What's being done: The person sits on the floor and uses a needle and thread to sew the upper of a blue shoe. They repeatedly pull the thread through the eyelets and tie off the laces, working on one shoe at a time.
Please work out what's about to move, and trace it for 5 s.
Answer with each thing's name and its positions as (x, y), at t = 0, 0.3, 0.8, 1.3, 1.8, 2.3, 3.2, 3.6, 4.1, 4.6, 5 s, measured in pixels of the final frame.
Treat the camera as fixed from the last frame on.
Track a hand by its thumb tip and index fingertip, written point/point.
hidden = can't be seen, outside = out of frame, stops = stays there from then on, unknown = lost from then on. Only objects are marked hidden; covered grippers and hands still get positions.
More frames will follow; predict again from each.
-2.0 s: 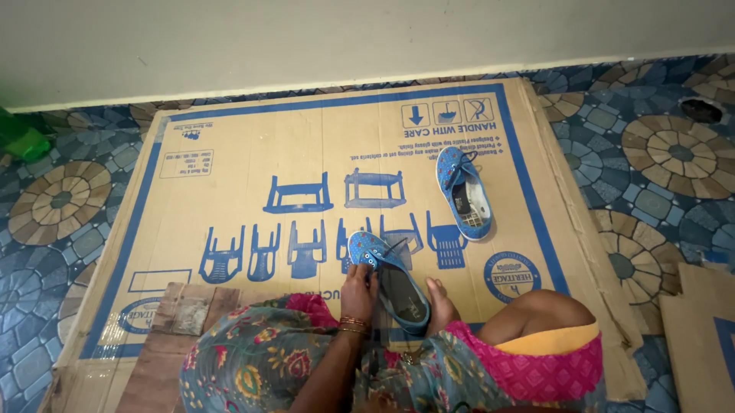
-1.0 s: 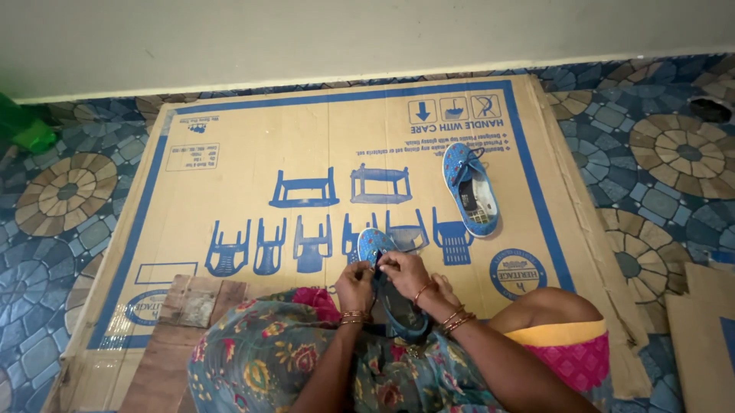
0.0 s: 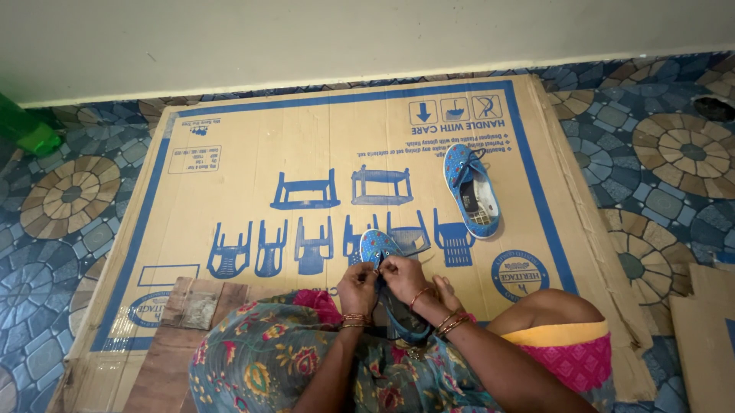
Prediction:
dark shoelace: (376, 266) (377, 266) (376, 265) (377, 267) (377, 268) (368, 266) (361, 265) (367, 268) (346, 264) (357, 266) (384, 264)
left hand: (373, 271)/(370, 266) (372, 273)/(372, 266) (372, 275)/(371, 269) (372, 273)/(373, 270) (373, 271)/(370, 266) (350, 259)/(351, 258) (355, 269)/(358, 248) (366, 266)/(366, 266) (301, 257)/(300, 256) (298, 266)/(293, 257) (383, 277)/(377, 262)
right hand: (383, 270)/(383, 268) (383, 270)/(383, 267) (382, 272)/(382, 268) (383, 272)/(382, 270) (383, 270)/(383, 266) (390, 263)/(387, 260) (404, 261)/(397, 254) (400, 273)/(397, 259) (404, 267)/(403, 261) (410, 259)/(411, 258) (409, 261)/(413, 262)

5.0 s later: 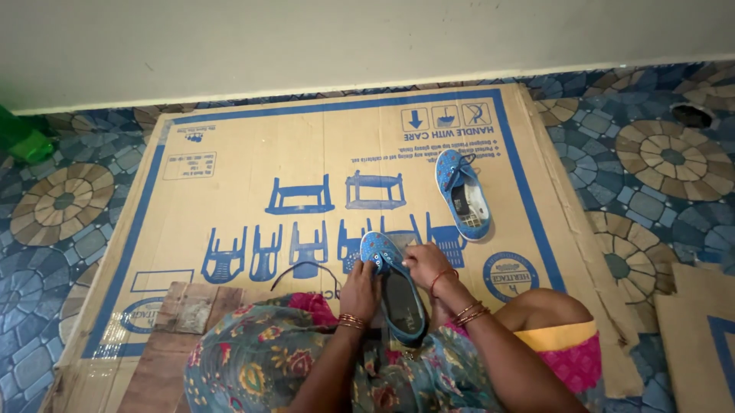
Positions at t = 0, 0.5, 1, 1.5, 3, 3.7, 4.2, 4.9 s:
dark shoelace: (379, 264) (382, 265) (386, 263) (383, 263) (396, 264) (392, 269) stops
left hand: (378, 276)/(373, 262) (366, 284)/(369, 267) (364, 280)/(364, 273) (364, 283)/(365, 274) (353, 281)/(352, 281) (366, 270)/(364, 269) (396, 273)/(395, 268) (395, 272)/(395, 270)
right hand: (404, 261)/(407, 262) (418, 260)/(417, 257) (433, 248)/(434, 252) (432, 240)/(423, 235) (506, 200)/(497, 205) (438, 234)/(435, 231) (412, 255)/(410, 253) (401, 258)/(401, 257)

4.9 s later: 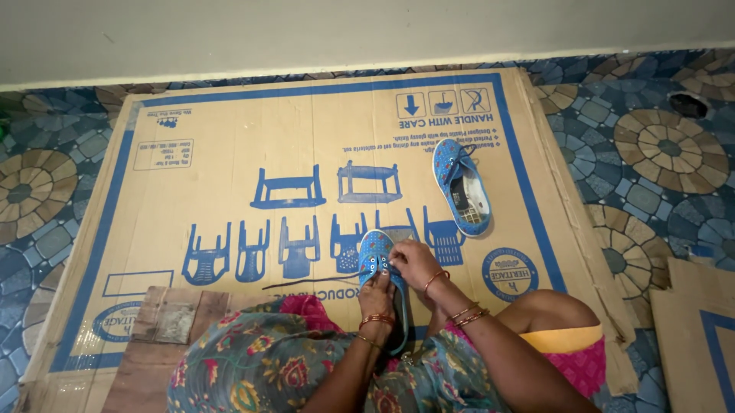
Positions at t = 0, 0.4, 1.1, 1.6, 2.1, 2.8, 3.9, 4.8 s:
blue canvas shoe: (382, 283) (383, 283) (382, 283) (375, 285) (371, 293) (372, 294) (383, 321) (377, 335)
dark shoelace: (379, 270) (373, 270) (373, 272) (367, 273) (354, 280) (354, 304) (369, 297) (368, 302)
left hand: (385, 272)/(386, 270) (385, 271)/(386, 268) (384, 272)/(385, 265) (373, 277)/(378, 276) (372, 296)/(364, 298) (351, 292)/(354, 268) (410, 362)/(398, 338) (367, 318)/(359, 287)
right hand: (394, 259)/(393, 258) (393, 260)/(394, 260) (389, 263)/(388, 264) (395, 257)/(390, 253) (379, 293)/(370, 288) (365, 365)/(357, 362) (381, 282)/(374, 285) (378, 282)/(371, 291)

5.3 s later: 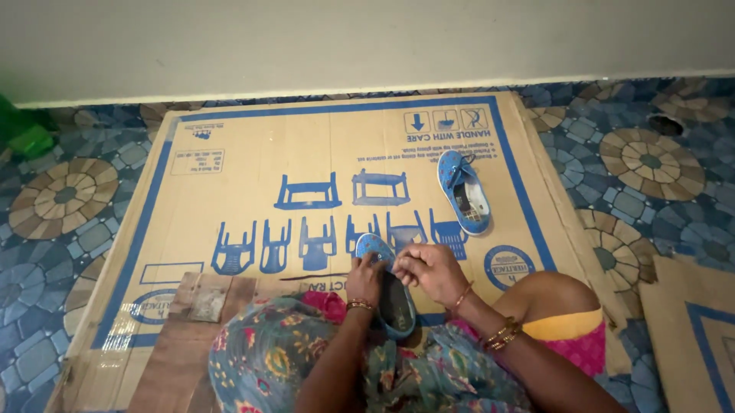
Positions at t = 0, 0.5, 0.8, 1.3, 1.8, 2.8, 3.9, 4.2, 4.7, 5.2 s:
dark shoelace: (384, 266) (387, 259) (385, 267) (372, 267) (355, 260) (381, 260) (374, 260) (374, 260) (373, 259) (380, 262)
left hand: (378, 270)/(386, 261) (369, 265)/(365, 256) (354, 270)/(348, 292) (335, 260)/(337, 263) (280, 235)/(284, 229) (359, 261)/(358, 256) (360, 257)/(360, 259) (362, 255)/(364, 254) (360, 260)/(366, 255) (365, 255)/(367, 257)
right hand: (402, 258)/(398, 269) (414, 230)/(414, 239) (431, 228)/(430, 235) (410, 247)/(411, 248) (411, 246)/(412, 250) (406, 250)/(402, 250) (385, 269)/(390, 255) (386, 270)/(390, 257) (397, 262)/(391, 256) (384, 283)/(378, 274)

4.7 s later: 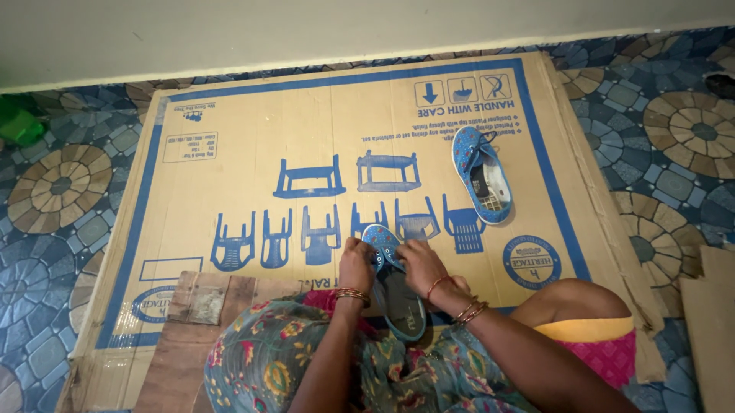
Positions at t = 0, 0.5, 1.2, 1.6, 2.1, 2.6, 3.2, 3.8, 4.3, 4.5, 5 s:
dark shoelace: (380, 255) (388, 258) (385, 260) (385, 258) (384, 260) (384, 260) (384, 259) (383, 258) (387, 261) (393, 265) (402, 257)
left hand: (366, 256)/(372, 251) (370, 251)/(373, 252) (369, 251)/(371, 246) (369, 244)/(370, 245) (368, 245)/(370, 246) (377, 255)/(375, 244) (374, 247)/(375, 238) (374, 253)/(375, 237) (376, 252)/(383, 239) (386, 268)/(394, 245) (392, 281)/(400, 246)
right hand: (406, 260)/(400, 253) (393, 277)/(386, 267) (377, 284)/(374, 271) (379, 268)/(377, 250) (381, 270)/(377, 254) (380, 269)/(376, 253) (387, 262)/(379, 257) (382, 257)/(374, 258) (391, 265)/(384, 264) (396, 265)/(388, 270) (413, 278)/(416, 278)

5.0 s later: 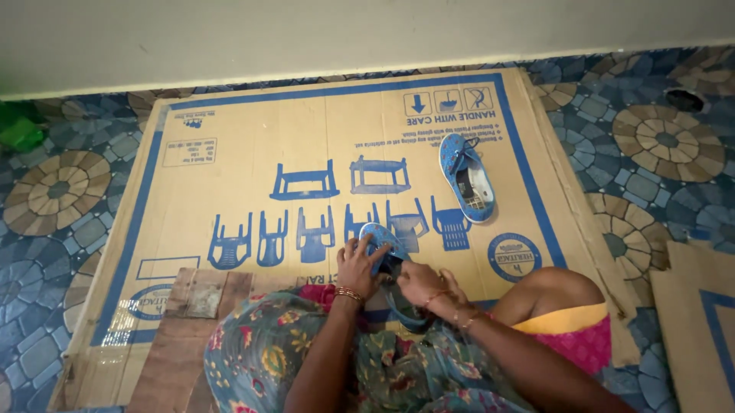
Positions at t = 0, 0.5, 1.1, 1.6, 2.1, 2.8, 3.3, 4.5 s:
dark shoelace: (392, 257) (410, 271) (414, 265) (380, 262) (381, 261) (394, 262) (392, 262) (405, 264)
left hand: (383, 278)/(389, 245) (389, 270)/(397, 252) (396, 273)/(397, 258) (353, 250)/(361, 249) (349, 249)/(356, 249) (329, 242)/(335, 238) (318, 235)/(324, 230) (392, 272)/(393, 271)
right hand: (403, 276)/(406, 276) (437, 286)/(436, 296) (429, 259)/(432, 270) (424, 296)/(423, 281) (419, 271)/(421, 283) (463, 218)/(451, 218) (463, 210)/(453, 209) (414, 245)/(413, 243)

